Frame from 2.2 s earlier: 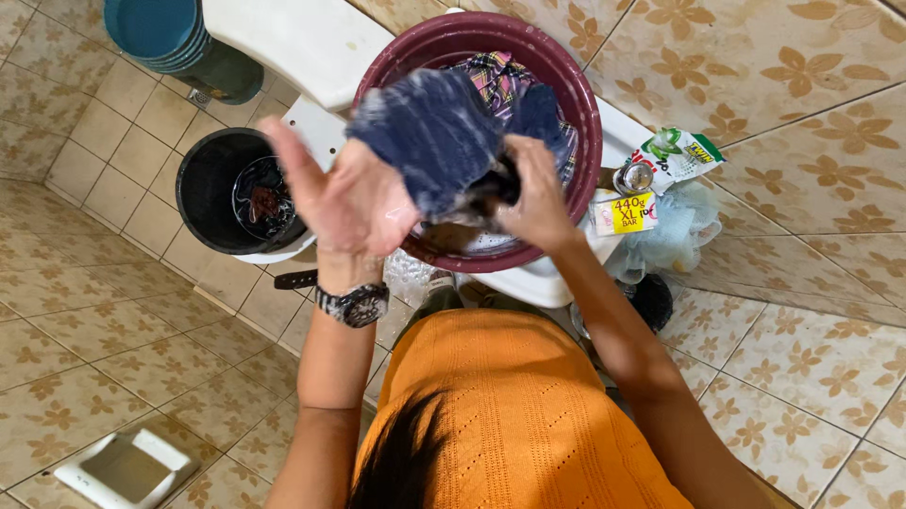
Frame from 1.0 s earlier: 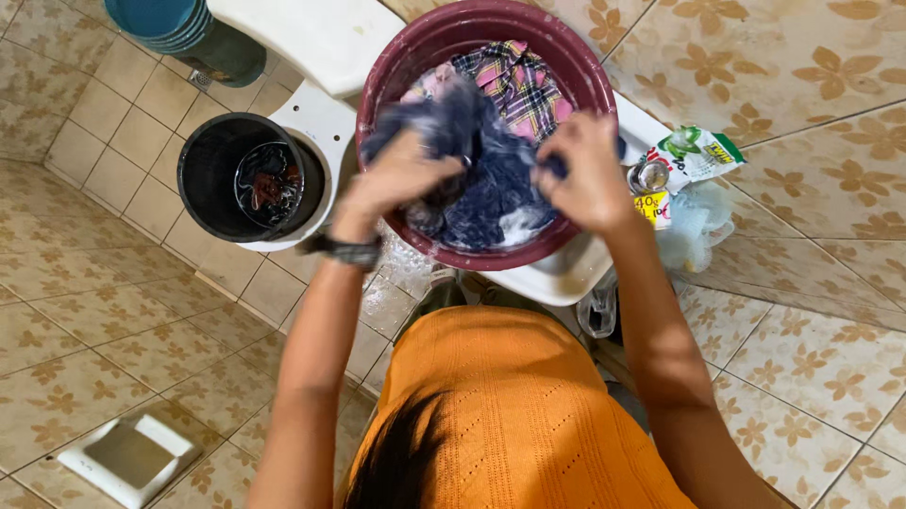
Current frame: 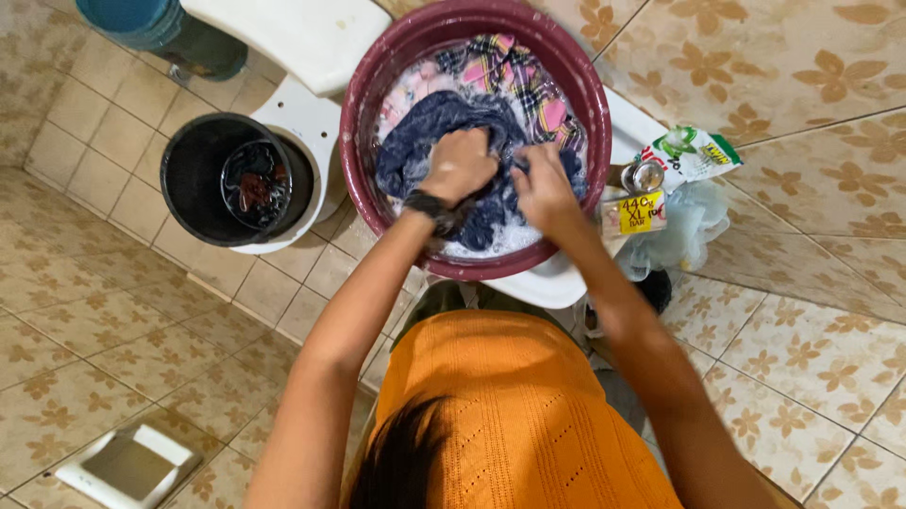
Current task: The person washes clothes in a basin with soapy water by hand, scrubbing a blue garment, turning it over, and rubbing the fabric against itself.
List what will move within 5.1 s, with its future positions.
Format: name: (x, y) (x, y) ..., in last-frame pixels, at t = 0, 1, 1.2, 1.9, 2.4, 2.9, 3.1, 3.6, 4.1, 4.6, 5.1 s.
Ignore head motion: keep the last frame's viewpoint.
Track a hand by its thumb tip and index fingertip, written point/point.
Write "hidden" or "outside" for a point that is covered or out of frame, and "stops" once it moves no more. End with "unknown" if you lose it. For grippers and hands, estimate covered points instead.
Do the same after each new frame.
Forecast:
dark blue garment: (474, 158) (471, 160) (486, 170) (467, 103) (471, 181) (470, 172) (463, 164) (497, 110) (485, 164) (497, 167) (514, 153)
left hand: (494, 149)/(485, 149) (486, 142)/(505, 141) (488, 141)/(494, 156) (477, 101)/(492, 95) (473, 110)/(495, 109) (486, 136)/(506, 146) (478, 138)/(498, 157) (353, 91)/(489, 96) (455, 145)/(482, 139) (497, 175)/(496, 138) (409, 124)/(435, 111)
right hand: (508, 181)/(514, 155) (480, 173)/(485, 167) (458, 214)/(456, 210) (502, 194)/(534, 140) (466, 229)/(487, 181) (436, 216)/(446, 215) (461, 204)/(481, 192) (500, 200)/(526, 164) (421, 240)/(430, 244) (449, 222)/(454, 233) (629, 90)/(636, 130)

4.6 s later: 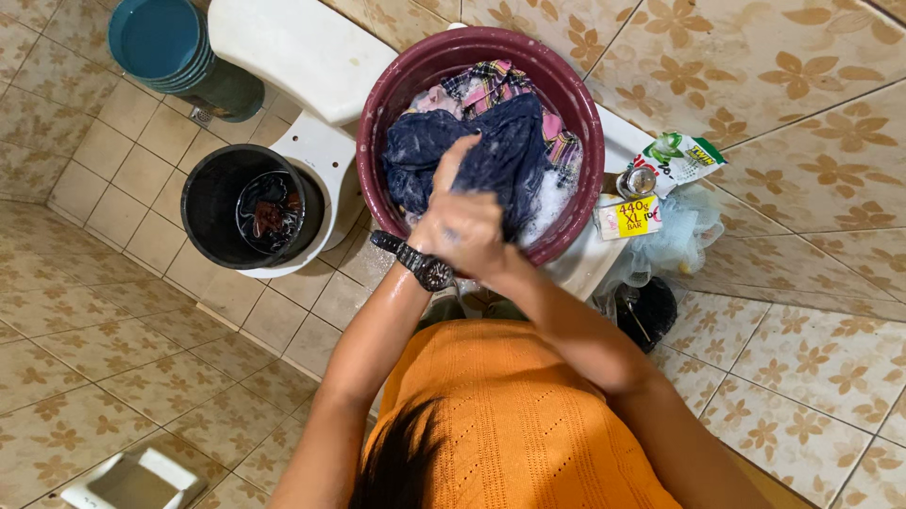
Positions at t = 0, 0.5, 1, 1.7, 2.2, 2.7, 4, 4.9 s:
dark blue garment: (478, 158) (487, 136) (445, 108) (463, 143) (466, 151) (435, 153) (436, 171) (433, 127)
left hand: (482, 170)/(479, 135) (393, 115)/(416, 104) (272, 92)/(371, 75) (463, 158)/(480, 160) (468, 155)/(481, 159) (506, 186)/(490, 152) (448, 142)/(467, 141) (318, 112)/(369, 91)
right hand: (433, 207)/(439, 218) (583, 71)/(592, 108) (517, 184)/(525, 164) (459, 162)/(467, 168) (462, 174)/(476, 180) (481, 135)/(481, 139) (429, 242)/(442, 226) (522, 120)/(508, 98)

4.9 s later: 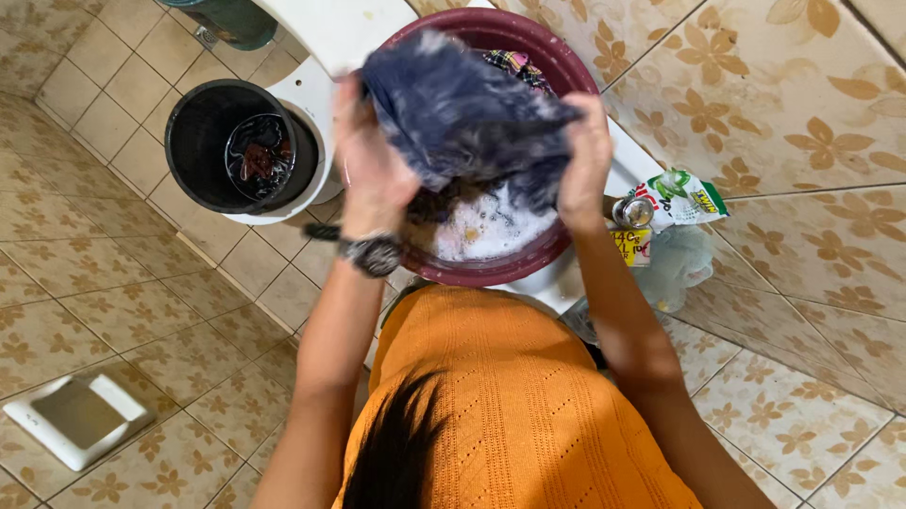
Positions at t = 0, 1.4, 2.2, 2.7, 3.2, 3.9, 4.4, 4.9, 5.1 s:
dark blue garment: (467, 120) (477, 102) (452, 127) (493, 127) (470, 98) (462, 121) (465, 126) (475, 122) (479, 115)
left hand: (354, 80)/(411, 69) (466, 94)/(473, 85) (485, 110)/(497, 110) (449, 128)/(471, 103) (435, 109)/(426, 86) (490, 104)/(498, 105) (482, 90)/(499, 88) (467, 66)/(485, 71) (469, 67)/(487, 71)
right hand: (557, 133)/(548, 107) (515, 161)/(539, 138) (453, 118)/(464, 116) (634, 64)/(624, 81) (512, 137)/(529, 109) (486, 84)/(490, 98) (501, 49)/(516, 69) (532, 172)/(540, 157) (515, 113)/(532, 83)

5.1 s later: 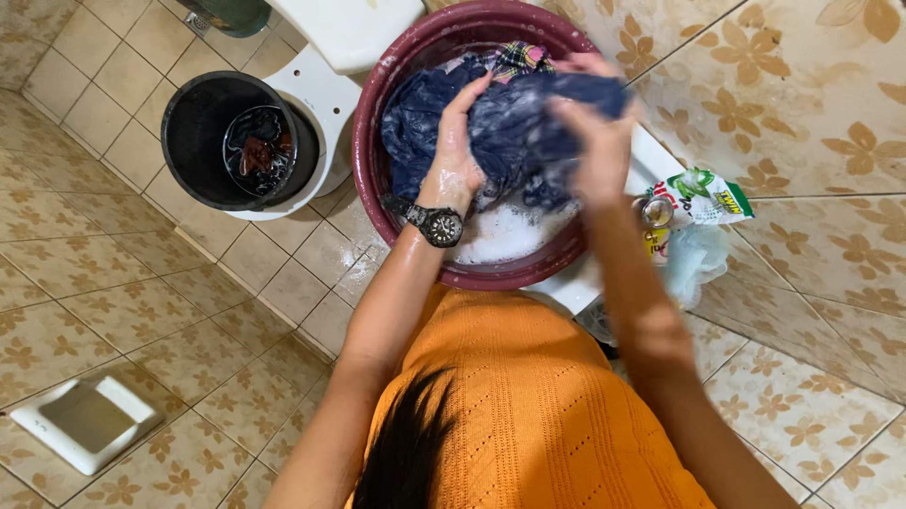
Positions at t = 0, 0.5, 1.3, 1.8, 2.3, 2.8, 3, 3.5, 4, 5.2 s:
dark blue garment: (495, 130) (473, 127) (516, 139) (520, 144) (496, 146) (522, 166) (517, 147) (525, 138) (486, 137) (502, 147)
left hand: (485, 79)/(504, 83) (501, 112)/(509, 117) (516, 174)/(521, 136) (456, 85)/(476, 85) (520, 128)/(526, 125) (504, 119)/(514, 103) (488, 111)/(515, 133) (437, 73)/(478, 63) (504, 103)/(521, 102) (484, 107)/(505, 122)
right hand: (536, 132)/(554, 99) (468, 123)/(479, 137) (637, 80)/(669, 48) (598, 134)/(586, 111) (501, 140)/(511, 139) (563, 90)/(584, 88) (509, 200)/(554, 171) (555, 172)/(586, 111) (501, 114)/(506, 123) (451, 206)/(464, 185)

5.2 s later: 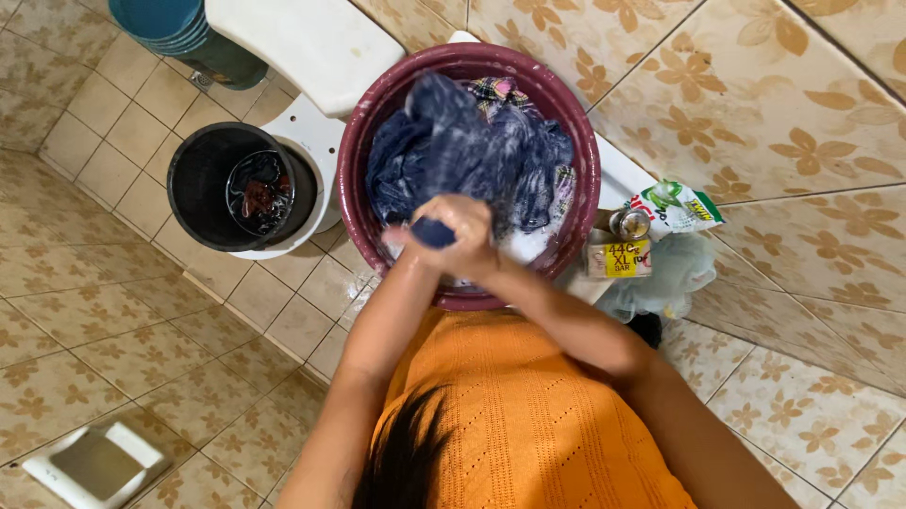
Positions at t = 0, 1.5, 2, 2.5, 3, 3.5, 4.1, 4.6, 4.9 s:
dark blue garment: (464, 158) (467, 134) (458, 153) (455, 146) (457, 148) (473, 154) (460, 151) (471, 140) (456, 142)
left hand: (446, 124)/(472, 136) (400, 95)/(426, 81) (472, 150)/(482, 141) (483, 175)/(482, 160) (443, 162)/(452, 153) (440, 140)/(462, 139) (469, 143)/(476, 152) (393, 106)/(432, 112) (332, 113)/(382, 82)
right hand: (417, 216)/(426, 195) (501, 164)/(518, 105) (447, 154)/(459, 156) (492, 112)/(509, 115) (504, 194)/(547, 125) (393, 196)/(407, 200) (471, 141)/(490, 162) (476, 221)/(486, 173) (531, 184)/(530, 146)

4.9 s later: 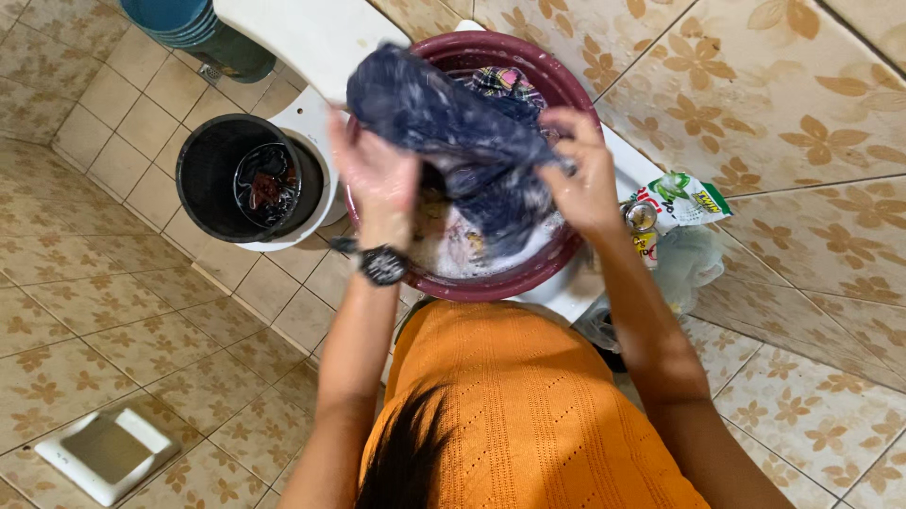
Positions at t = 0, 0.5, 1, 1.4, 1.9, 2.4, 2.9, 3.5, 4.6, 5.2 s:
dark blue garment: (460, 134) (461, 140) (485, 145) (447, 122) (472, 138) (477, 141) (485, 144) (478, 157) (489, 94) (468, 155)
left hand: (338, 105)/(388, 75) (469, 128)/(482, 122) (436, 134)/(458, 115) (263, 119)/(362, 62) (449, 165)/(432, 164) (477, 142)/(493, 148) (454, 145)/(442, 135) (420, 104)/(425, 93) (507, 141)/(470, 122) (443, 128)/(459, 126)
right hand: (534, 176)/(533, 138) (454, 157)/(458, 157) (516, 103)/(528, 105) (559, 183)/(556, 154) (412, 188)/(411, 169) (445, 174)/(449, 189) (569, 90)/(582, 82) (447, 215)/(450, 206) (493, 169)/(537, 94) (433, 207)/(425, 169)

